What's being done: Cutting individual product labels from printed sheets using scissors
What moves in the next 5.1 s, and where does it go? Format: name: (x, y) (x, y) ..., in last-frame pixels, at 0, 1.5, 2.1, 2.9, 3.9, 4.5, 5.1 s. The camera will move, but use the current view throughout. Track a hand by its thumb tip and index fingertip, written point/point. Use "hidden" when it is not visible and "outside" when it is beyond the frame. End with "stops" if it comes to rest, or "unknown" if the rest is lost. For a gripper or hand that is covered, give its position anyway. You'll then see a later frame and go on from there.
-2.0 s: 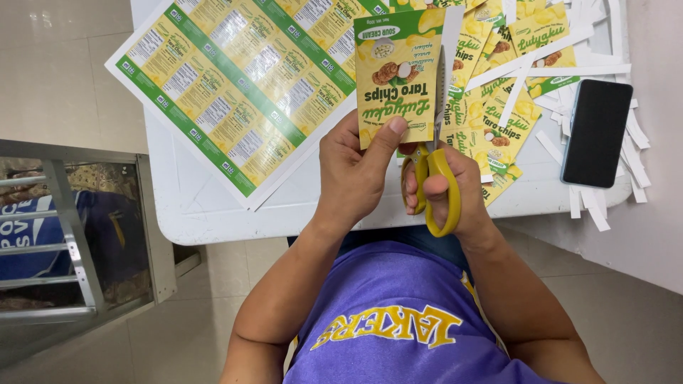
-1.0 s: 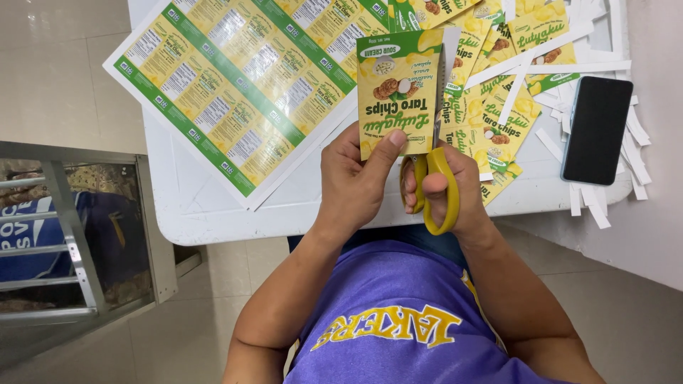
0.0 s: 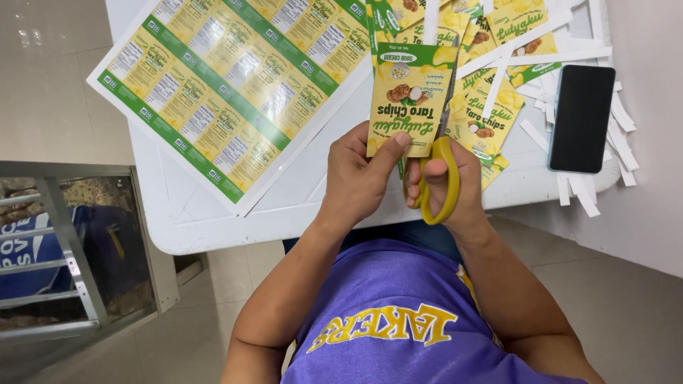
yellow-handled scissors: (440, 141) (544, 110) (537, 107) (531, 108) (458, 105) (458, 92) (426, 161)
single taro chips label: (411, 100) (368, 14) (409, 8) (409, 8) (409, 8) (409, 8) hidden
strip of taro chips labels: hidden (408, 66) (400, 42) (380, 51) (235, 75) (263, 87) (234, 76)
left hand: (406, 122)/(398, 135) (371, 10)/outside outside outside (178, 92)/(172, 84) (241, 110)/(237, 92) (281, 95)/(293, 129)
right hand: (434, 162)/(422, 163) (571, 129)/(506, 117) (566, 128)/(503, 119) (551, 129)/(497, 119) (405, 132)/(434, 108) (408, 140)/(429, 112) (438, 210)/(401, 162)

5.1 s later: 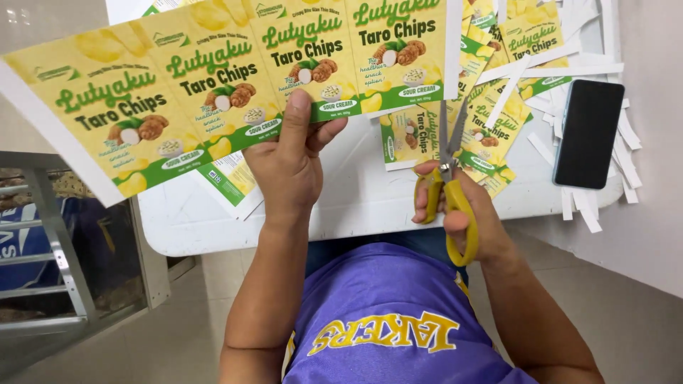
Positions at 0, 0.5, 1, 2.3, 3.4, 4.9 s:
yellow-handled scissors: (446, 173) (448, 156) (449, 154) (447, 154) (444, 157) (449, 155)
strip of taro chips labels: (256, 80) (270, 87) (275, 89) (276, 93) stops
left hand: (302, 101)/(312, 136) (313, 107)/(324, 134) (315, 109)/(326, 123) (314, 112)/(320, 113) (317, 114)/(319, 113) (316, 127)/(315, 113)
right hand: (459, 225)/(417, 172) (456, 205)/(420, 152) (461, 205)/(420, 152) (457, 204)/(418, 153) (448, 200)/(416, 158) (448, 201)/(418, 159)

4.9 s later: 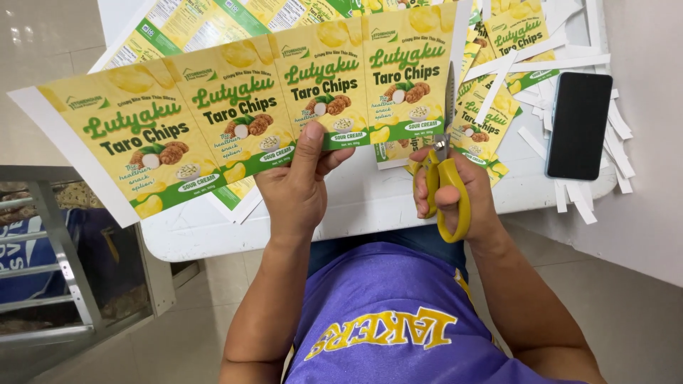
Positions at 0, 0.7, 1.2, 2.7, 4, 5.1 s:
yellow-handled scissors: (443, 154) (442, 152) (423, 131) (428, 119) (437, 170) (420, 156)
strip of taro chips labels: (275, 105) (275, 103) (252, 111) (262, 113) (295, 70) (322, 82)
left hand: (314, 131)/(312, 118) (311, 128)/(312, 114) (292, 130)/(290, 115) (297, 136)/(293, 118) (333, 101)/(343, 95) (360, 100)/(378, 110)
right hand: (443, 198)/(414, 159) (434, 197)/(414, 158) (424, 172)/(390, 139) (429, 153)/(406, 141) (457, 220)/(407, 164) (432, 205)/(390, 156)

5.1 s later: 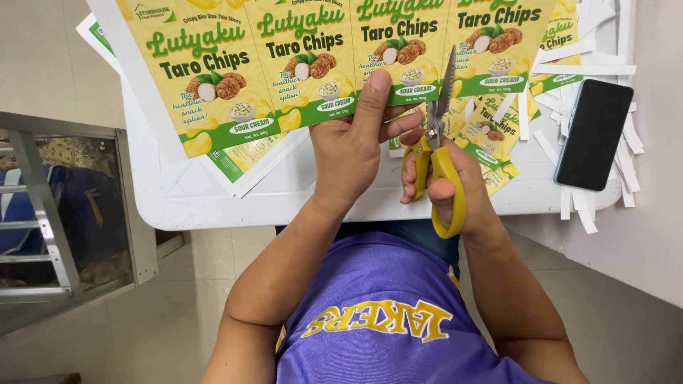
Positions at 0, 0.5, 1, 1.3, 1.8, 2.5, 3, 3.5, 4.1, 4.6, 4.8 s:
yellow-handled scissors: (434, 144) (435, 145) (436, 144) (435, 144) (432, 140) (438, 137) (436, 138) (442, 136) (440, 135) (440, 130) (437, 123)
strip of taro chips labels: (347, 55) (347, 58) (350, 58) (349, 57) (350, 61) (357, 70) (354, 74) (359, 87) (356, 90) (314, 101) (315, 97)
single taro chips label: hidden hidden hidden hidden hidden hidden hidden hidden (489, 67) (479, 73) (479, 42)
left hand: (383, 78)/(399, 92) (383, 82)/(401, 90) (386, 84)/(406, 99) (387, 83)/(406, 97) (386, 88)/(401, 105) (387, 104)/(402, 105) (389, 112)/(400, 105) (387, 121)/(389, 99) stops
right hand: (443, 192)/(402, 143) (441, 193)/(406, 148) (436, 191)/(407, 149) (431, 190)/(406, 149) (433, 186)/(403, 149) (429, 182)/(415, 160) (428, 183)/(410, 149) (435, 178)/(414, 153) (429, 176)/(415, 157) (431, 164)/(418, 159) (426, 153)/(421, 154)

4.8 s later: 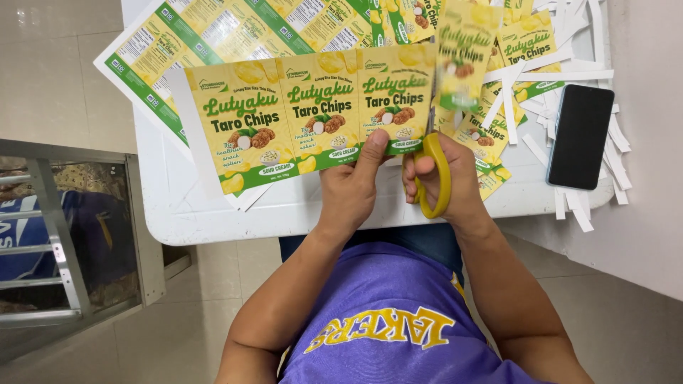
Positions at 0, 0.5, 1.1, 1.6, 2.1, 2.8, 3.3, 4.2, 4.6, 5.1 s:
yellow-handled scissors: (431, 133) (454, 108) (400, 178) (407, 157) (408, 154) (407, 152) (403, 151) (395, 158) (387, 91) (378, 42)
strip of taro chips labels: (312, 115) (328, 124) (309, 59) (352, 72) (354, 70) (353, 71) (348, 68) (340, 80) (330, 13) outside
left hand: (379, 134)/(380, 116) (351, 152)/(341, 126) (340, 100)/(352, 96) (369, 113)/(378, 115) (373, 111)/(380, 112) (374, 112)/(382, 112) (370, 107)/(378, 110) (361, 125)/(366, 119) (348, 36)/(364, 43) outside/(361, 6)
right hand: (422, 163)/(417, 163) (410, 146)/(430, 141) (409, 229)/(374, 176) (411, 204)/(380, 165) (408, 201)/(390, 175) (409, 195)/(387, 171) (399, 188)/(387, 175) (390, 196)/(375, 167) (390, 124)/(367, 109) (378, 66)/(357, 62)

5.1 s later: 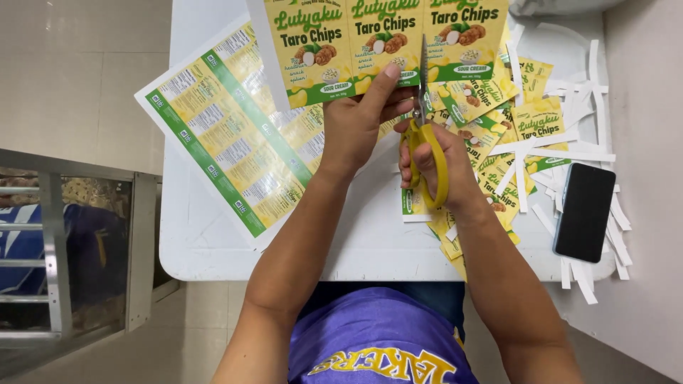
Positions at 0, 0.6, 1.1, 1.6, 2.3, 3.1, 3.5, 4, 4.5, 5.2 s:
yellow-handled scissors: (420, 123) (414, 126) (413, 125) (414, 126) (424, 120) (439, 117) (441, 116) (450, 113) (450, 113) (509, 146)
strip of taro chips labels: (380, 38) (377, 52) (376, 53) (375, 53) (388, 58) (403, 67) (404, 69) (375, 75) (382, 77) (366, 88)
left hand: (398, 72)/(409, 91) (390, 81)/(400, 94) (389, 81)/(399, 94) (391, 82)/(402, 95) (400, 98)/(397, 97) (415, 113)/(410, 99) (414, 112)/(409, 99) (418, 123)/(413, 112) (419, 122)/(410, 117) (342, 128)/(343, 113)
right hand: (423, 148)/(395, 132) (418, 153)/(389, 136) (413, 154)/(391, 142) (409, 158)/(394, 142) (421, 140)/(399, 139) (436, 133)/(413, 149) (438, 134)/(419, 153) (446, 131)/(428, 151) (439, 112)/(427, 145) (481, 183)/(463, 157)

